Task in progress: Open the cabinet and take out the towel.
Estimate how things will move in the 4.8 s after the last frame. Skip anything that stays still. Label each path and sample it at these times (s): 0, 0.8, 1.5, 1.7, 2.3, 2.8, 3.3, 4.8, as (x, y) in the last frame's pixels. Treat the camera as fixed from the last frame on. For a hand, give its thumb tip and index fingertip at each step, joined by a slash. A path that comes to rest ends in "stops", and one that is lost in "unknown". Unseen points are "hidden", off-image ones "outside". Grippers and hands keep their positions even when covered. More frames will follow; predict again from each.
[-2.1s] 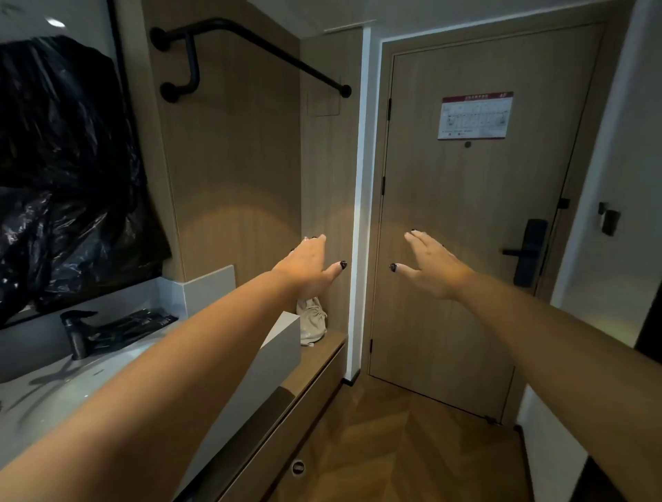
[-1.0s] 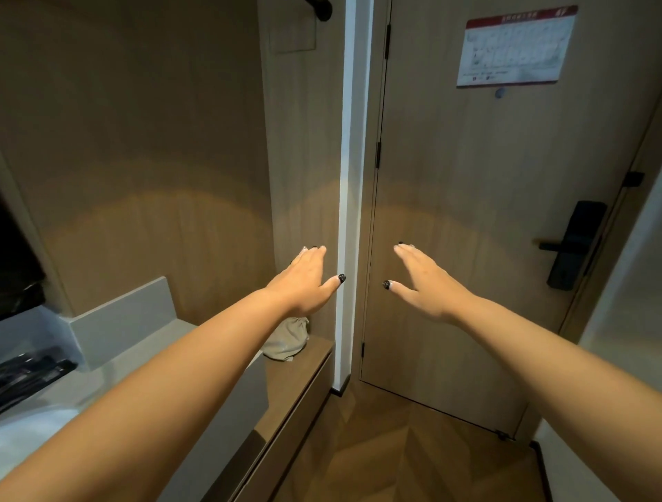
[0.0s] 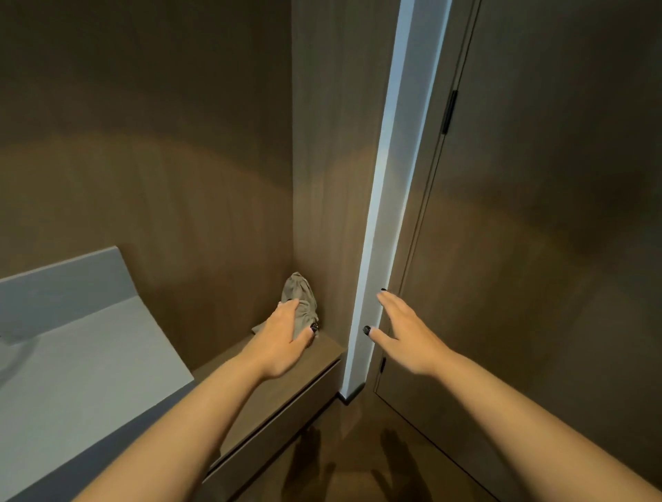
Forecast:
wooden drop-down cabinet door: (281, 430) (281, 430) (281, 430) (281, 430) (280, 423) (280, 430) (291, 443) (303, 469)
left hand: (312, 324)/(296, 294) (306, 304)/(288, 291) (300, 388)/(283, 373) (298, 412)/(284, 396) (288, 434)/(277, 421) (280, 430)/(274, 420) (286, 446)/(286, 433) (272, 463)/(256, 468)
right hand: (366, 324)/(376, 286) (327, 298)/(324, 280) (318, 373)/(310, 358) (310, 393)/(302, 376) (300, 419)/(292, 408) (293, 419)/(290, 406) (303, 430)/(300, 426) (315, 475)/(304, 457)

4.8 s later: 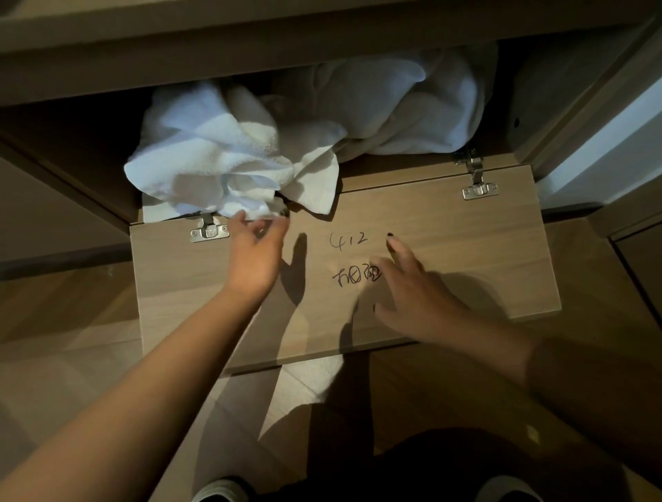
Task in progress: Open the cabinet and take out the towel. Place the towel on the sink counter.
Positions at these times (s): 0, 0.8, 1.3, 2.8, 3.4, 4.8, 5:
white towel: (228, 157) (224, 162) (244, 173) (427, 232) (432, 308) (619, 15) hidden
white towel: hidden hidden hidden (273, 190) (309, 183) outside hidden
left hand: (282, 215)/(250, 206) (180, 162)/(184, 156) (257, 179)/(168, 168) (282, 201)/(222, 174) (308, 202)/(298, 183) unknown
right hand: (375, 304)/(369, 253) (281, 143)/(264, 142) (312, 172)/(298, 138) (488, 165)/(492, 145) (414, 283)/(405, 228) outside unknown

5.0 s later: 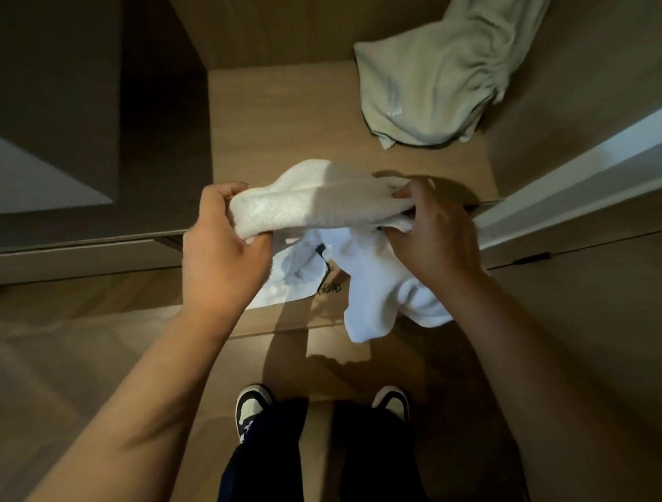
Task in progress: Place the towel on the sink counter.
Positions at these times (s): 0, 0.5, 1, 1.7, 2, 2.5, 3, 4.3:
white towel: (388, 279) (416, 259) hidden hidden hidden hidden hidden hidden
white towel: (310, 199) (234, 24) hidden hidden hidden outside outside outside

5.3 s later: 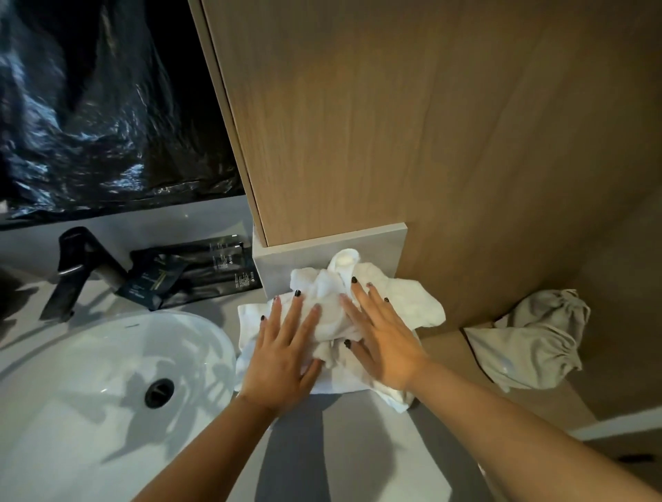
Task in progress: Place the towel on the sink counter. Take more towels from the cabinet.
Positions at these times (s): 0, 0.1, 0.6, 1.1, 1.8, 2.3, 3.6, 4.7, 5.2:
white towel: hidden hidden (457, 501) (457, 501) (457, 501) (457, 501) outside outside outside
left hand: (323, 355)/(314, 305) (330, 360)/(321, 305) (506, 471)/(490, 400) outside outside outside/(449, 499) outside outside/(463, 501) unknown
right hand: (348, 336)/(343, 290) (365, 342)/(354, 297) (551, 452)/(534, 385) outside outside outside/(499, 499) (478, 487)/(469, 468) outside/(466, 476) outside

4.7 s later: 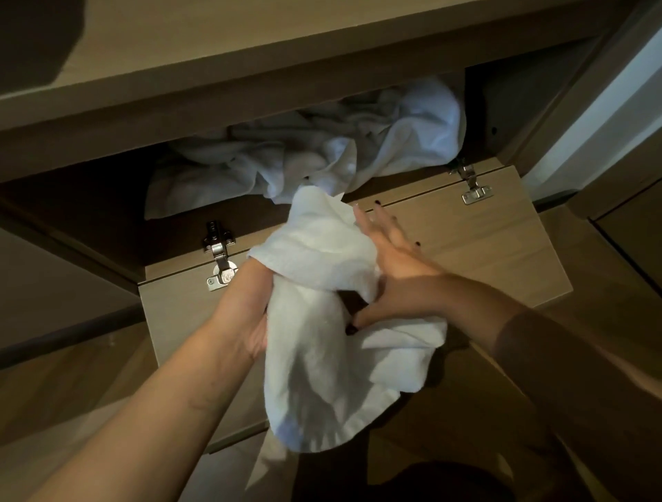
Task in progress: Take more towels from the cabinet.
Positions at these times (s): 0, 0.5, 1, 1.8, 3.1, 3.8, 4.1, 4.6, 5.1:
white towel: (326, 316) (310, 311) (312, 307) (393, 307) (414, 346) (448, 343) (438, 331) (439, 328) hidden
white towel: (253, 174) (253, 174) (253, 174) (275, 172) (283, 227) (322, 251) (309, 265) (328, 270) hidden
right hand: (352, 327)/(353, 203) (337, 282)/(313, 236) (295, 351)/(345, 234) (385, 279)/(405, 210) (407, 305)/(416, 229) (432, 300)/(473, 215) (414, 303)/(426, 225) (410, 298)/(430, 227) (616, 185)/outside

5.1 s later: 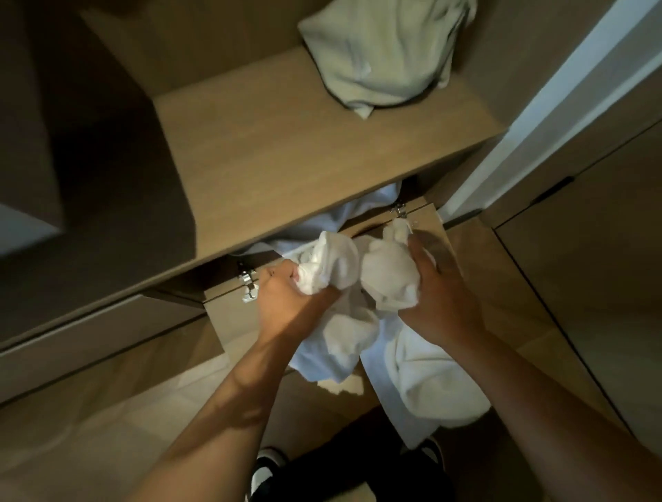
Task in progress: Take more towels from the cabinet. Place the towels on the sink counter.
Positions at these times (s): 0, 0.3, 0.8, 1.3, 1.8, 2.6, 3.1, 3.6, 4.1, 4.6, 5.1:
white towel: (409, 336) (518, 433) hidden hidden hidden hidden hidden hidden hidden hidden hidden
left hand: (342, 287)/(312, 278) (321, 257)/(262, 247) unknown
right hand: (390, 303)/(412, 234) (433, 307)/(510, 133) unknown

